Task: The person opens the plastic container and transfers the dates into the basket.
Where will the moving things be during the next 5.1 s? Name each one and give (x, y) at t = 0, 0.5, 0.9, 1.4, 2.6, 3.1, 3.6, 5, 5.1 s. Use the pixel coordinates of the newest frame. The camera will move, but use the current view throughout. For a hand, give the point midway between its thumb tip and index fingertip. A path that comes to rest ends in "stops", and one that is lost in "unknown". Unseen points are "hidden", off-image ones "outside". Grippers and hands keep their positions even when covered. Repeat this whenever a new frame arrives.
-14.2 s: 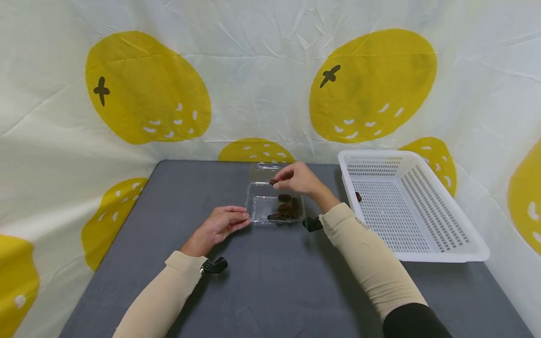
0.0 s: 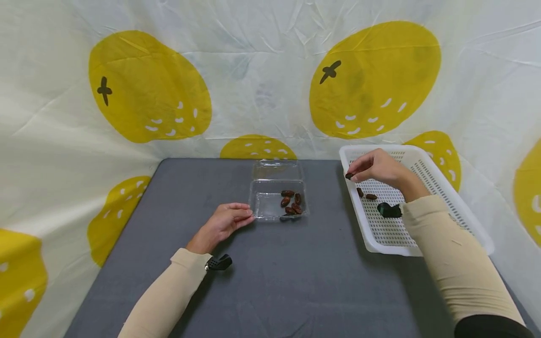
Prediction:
dark brown date: (349, 176) (363, 175) (371, 179) (373, 182) (370, 197) stops
right hand: (356, 177) (369, 177) (377, 180) (380, 184) (380, 189) (371, 176) (355, 172) (303, 189) (301, 190)

